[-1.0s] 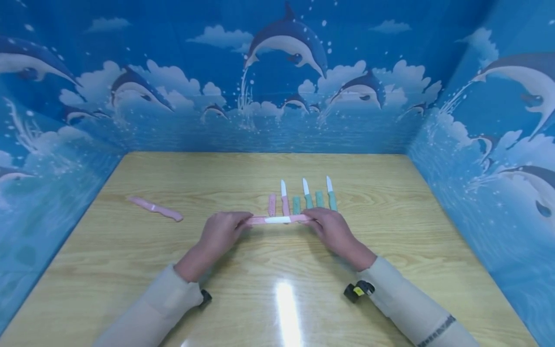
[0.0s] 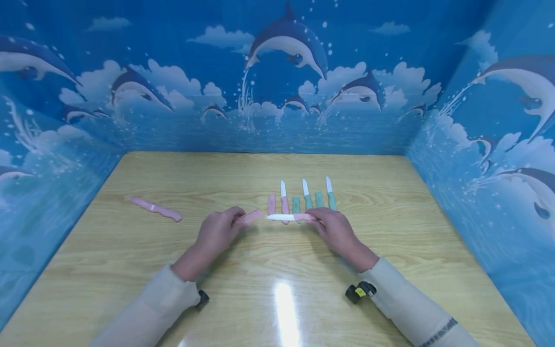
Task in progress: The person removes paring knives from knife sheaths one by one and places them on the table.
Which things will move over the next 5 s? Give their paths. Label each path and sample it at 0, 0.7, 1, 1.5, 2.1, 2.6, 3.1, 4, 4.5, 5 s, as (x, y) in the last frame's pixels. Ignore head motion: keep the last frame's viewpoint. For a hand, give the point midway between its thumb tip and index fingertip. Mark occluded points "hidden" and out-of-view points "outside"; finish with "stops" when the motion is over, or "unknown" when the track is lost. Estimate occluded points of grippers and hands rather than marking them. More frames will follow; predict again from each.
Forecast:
pink paring knife: (297, 218) (297, 218) (297, 217) (300, 212) (310, 205) (301, 205) (279, 203) (259, 196) (257, 203) (259, 203)
left hand: (244, 220) (242, 214) (241, 215) (243, 218) (243, 219) (242, 215) (243, 211) (239, 204) stops
right hand: (306, 218) (306, 219) (305, 220) (305, 220) (304, 214) (296, 216) (277, 213) (256, 202) (256, 208) (256, 210)

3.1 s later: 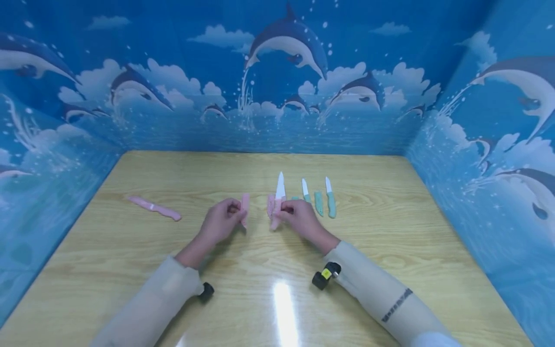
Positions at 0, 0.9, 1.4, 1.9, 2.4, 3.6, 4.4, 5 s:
pink paring knife: (278, 202) (258, 196) (256, 203) stops
left hand: (243, 211) (239, 204) (239, 205) (240, 204) (236, 197) (178, 188) (155, 195) (157, 203)
right hand: (276, 213) (255, 201) (255, 208) (255, 209) (252, 203) (199, 223) (182, 230) (174, 225)

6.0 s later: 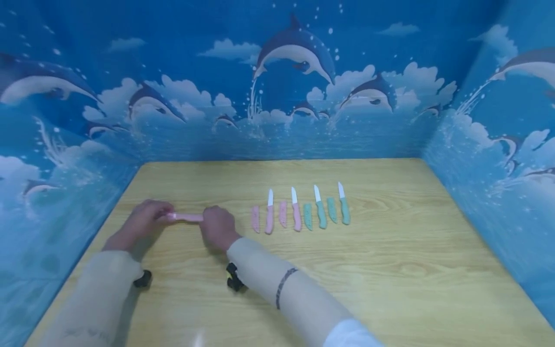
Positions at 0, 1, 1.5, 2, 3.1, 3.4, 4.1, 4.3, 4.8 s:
pink paring knife: (179, 217) (230, 217) (266, 232) (277, 237) (282, 237) stops
pink knife sheath: (166, 216) (223, 219) (256, 233) (266, 237) stops
left hand: (171, 217) (231, 218) (265, 234) (274, 239) (266, 238) stops
right hand: (205, 222) (267, 215) (301, 233) (297, 238) (301, 238) (300, 240) (302, 237) stops

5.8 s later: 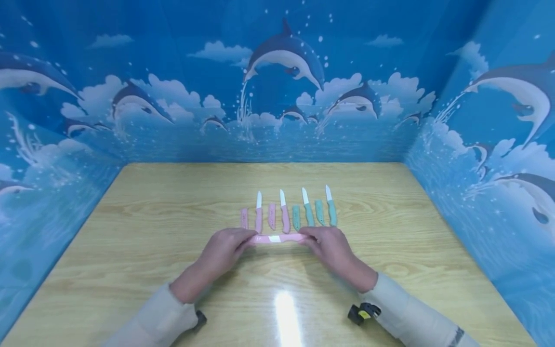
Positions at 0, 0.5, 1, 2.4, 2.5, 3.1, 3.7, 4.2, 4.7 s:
pink paring knife: (283, 238) (284, 239) (287, 239) (291, 236) (291, 236) (294, 237) (293, 238) (293, 237) (295, 231)
pink knife sheath: (257, 239) (256, 241) (255, 242) (250, 238) (250, 239) (246, 233) (240, 230) stops
left hand: (254, 239) (253, 240) (253, 241) (246, 238) (246, 238) (242, 235) (240, 234) stops
right hand: (297, 238) (300, 238) (302, 238) (306, 237) stops

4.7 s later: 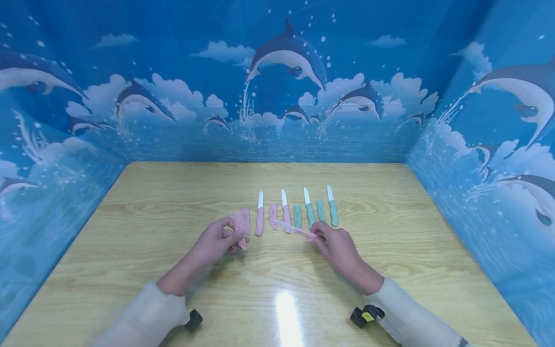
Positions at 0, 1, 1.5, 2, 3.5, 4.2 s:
pink paring knife: (297, 230) (310, 218) (297, 215) (270, 211) (237, 208) (234, 216)
pink knife sheath: (240, 229) (242, 231) (241, 229) (230, 225) (222, 220) (221, 225)
left hand: (238, 234) (243, 236) (239, 232) (229, 226) (219, 218) (219, 222)
right hand: (308, 237) (305, 235) (292, 231) (268, 227) (236, 224) (233, 224)

